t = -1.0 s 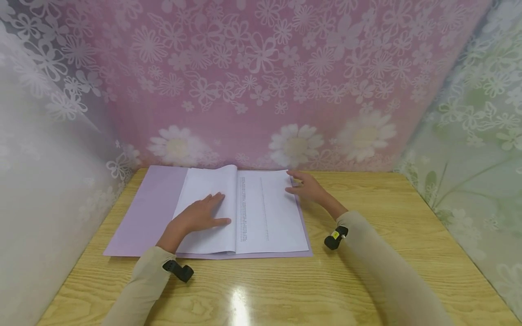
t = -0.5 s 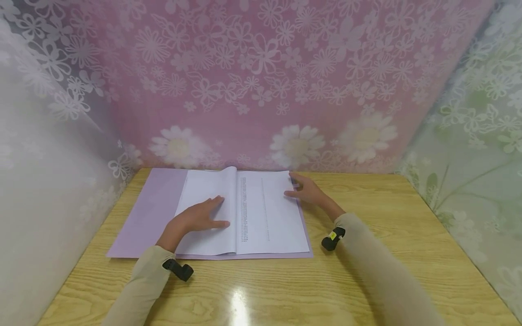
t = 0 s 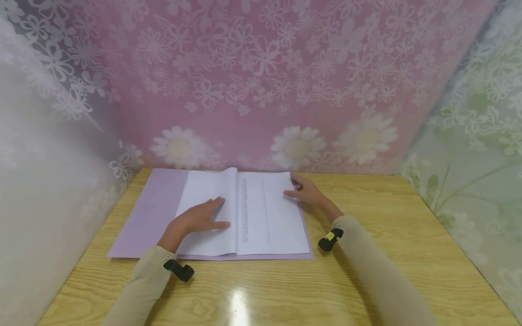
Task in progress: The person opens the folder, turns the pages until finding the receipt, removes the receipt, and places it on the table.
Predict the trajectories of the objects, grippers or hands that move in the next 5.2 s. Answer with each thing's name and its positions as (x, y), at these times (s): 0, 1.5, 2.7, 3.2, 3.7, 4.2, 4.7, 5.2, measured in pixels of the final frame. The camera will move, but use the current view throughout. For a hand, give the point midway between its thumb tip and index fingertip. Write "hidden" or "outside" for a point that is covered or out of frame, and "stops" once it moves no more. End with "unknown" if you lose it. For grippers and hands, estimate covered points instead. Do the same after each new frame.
white printed page: (272, 213) (271, 210) (266, 209) (261, 207) (255, 207) (252, 208) (250, 208) (248, 208)
right hand: (293, 183) (295, 179) (285, 194) (274, 202) (267, 207) unknown

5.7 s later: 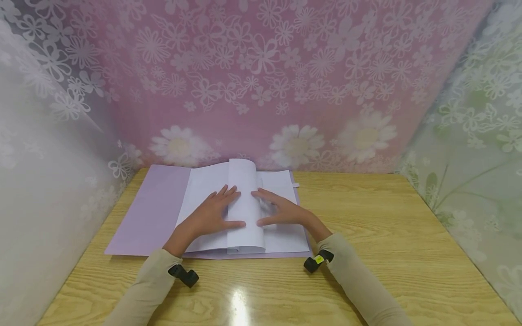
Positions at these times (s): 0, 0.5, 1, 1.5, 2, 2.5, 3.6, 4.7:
white printed page: (244, 206) (241, 206) (234, 207) (228, 207) (220, 207) (214, 209) (208, 211) (208, 211)
white printed page: (280, 227) (280, 227) (280, 227) (280, 227) (280, 227) (280, 227) (270, 212) (269, 212)
right hand: (260, 207) (258, 205) (258, 205) (264, 195) (279, 183) (291, 182) stops

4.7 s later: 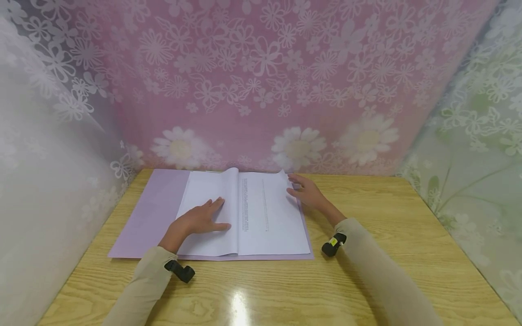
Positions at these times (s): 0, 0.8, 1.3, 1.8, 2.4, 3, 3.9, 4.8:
white printed page: (272, 214) (272, 211) (273, 210) (272, 209) (265, 209) (261, 208) (257, 207) (252, 209)
right hand: (293, 182) (295, 176) (295, 180) (292, 188) (281, 196) (270, 201) (266, 203) (262, 208)

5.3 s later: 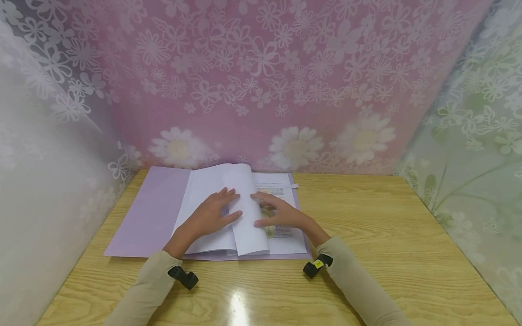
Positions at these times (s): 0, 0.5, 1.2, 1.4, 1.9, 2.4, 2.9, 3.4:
white printed page: (245, 209) (242, 209) (235, 209) (231, 209) (221, 207) (218, 207) (213, 210) (209, 213)
left hand: (246, 204) (245, 205) (245, 204) (244, 203) (243, 202) (243, 202) (239, 203) (232, 209)
right hand: (258, 208) (257, 209) (256, 209) (256, 208) (256, 205) (259, 201) (262, 196) (262, 192)

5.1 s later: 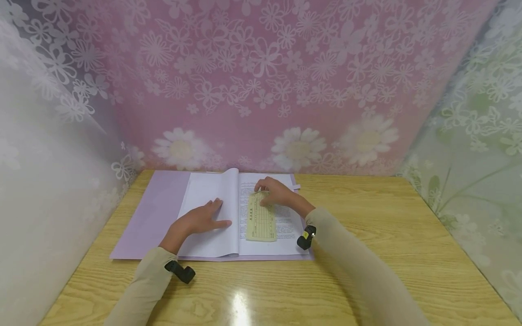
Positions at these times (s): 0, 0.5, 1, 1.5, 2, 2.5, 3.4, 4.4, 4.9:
yellow paper receipt: (262, 216) (262, 220) (264, 222) (266, 223) (270, 216) (278, 203) (307, 186) (328, 181) (336, 183)
right hand: (263, 198) (264, 199) (271, 197) (278, 195) (288, 190) (304, 183) (336, 174) (357, 171) (364, 176)

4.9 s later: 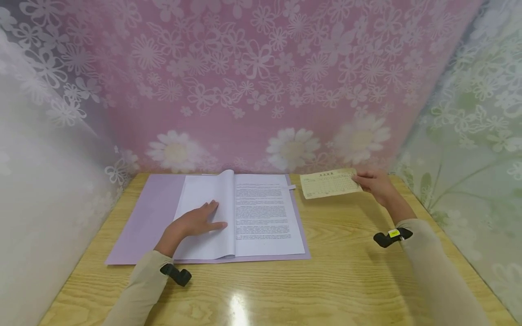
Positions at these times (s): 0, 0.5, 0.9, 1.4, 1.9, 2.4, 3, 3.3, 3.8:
yellow paper receipt: (330, 183) (329, 188) (330, 191) (331, 195) stops
right hand: (357, 175) (356, 178) (357, 181) (354, 188) (355, 190) stops

